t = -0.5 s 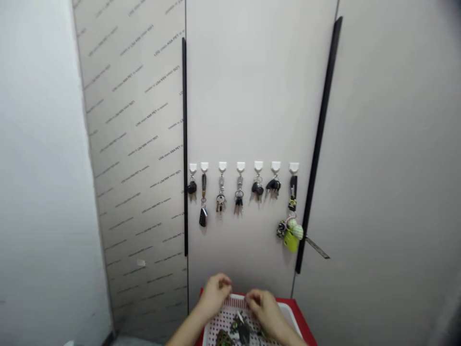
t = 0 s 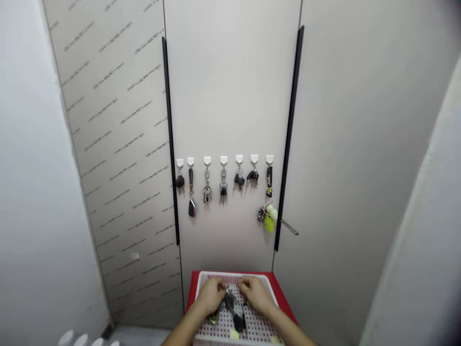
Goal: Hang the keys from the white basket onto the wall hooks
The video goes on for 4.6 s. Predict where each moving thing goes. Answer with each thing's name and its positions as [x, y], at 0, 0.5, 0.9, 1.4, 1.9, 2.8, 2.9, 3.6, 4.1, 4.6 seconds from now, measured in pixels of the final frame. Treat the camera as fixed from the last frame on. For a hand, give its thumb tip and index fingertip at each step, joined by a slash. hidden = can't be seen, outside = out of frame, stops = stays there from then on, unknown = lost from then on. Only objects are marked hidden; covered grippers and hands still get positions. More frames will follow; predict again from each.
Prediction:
keychain with black strap and green charms: [268, 207] [268, 207] [268, 207] [268, 207] [286, 180] [234, 305] [233, 304] [258, 305] stops
bunch of several black-headed keys: [253, 177] [253, 177] [253, 177] [253, 177] [254, 175] [258, 170] [258, 165] [232, 259] [238, 294] [238, 294]
small bunch of black-headed keys: [239, 180] [239, 180] [239, 180] [239, 180] [239, 180] [239, 180] [239, 180] [239, 180] [241, 179] [237, 160]
black keys on silver clip: [223, 187] [223, 187] [223, 187] [223, 187] [223, 187] [223, 187] [223, 187] [223, 187] [224, 186] [220, 165]
left hand: [222, 294]/[226, 292] [230, 230]/[214, 197] [255, 220]/[228, 174] [241, 207]/[236, 199] unknown
right hand: [241, 286]/[239, 293] [252, 233]/[262, 197] [271, 214]/[284, 171] [275, 191]/[276, 188] [282, 164]/[279, 170] [244, 313]/[241, 319] [245, 312]/[239, 319] [254, 275]/[248, 279] [240, 181]/[241, 182] [236, 153]/[235, 155]

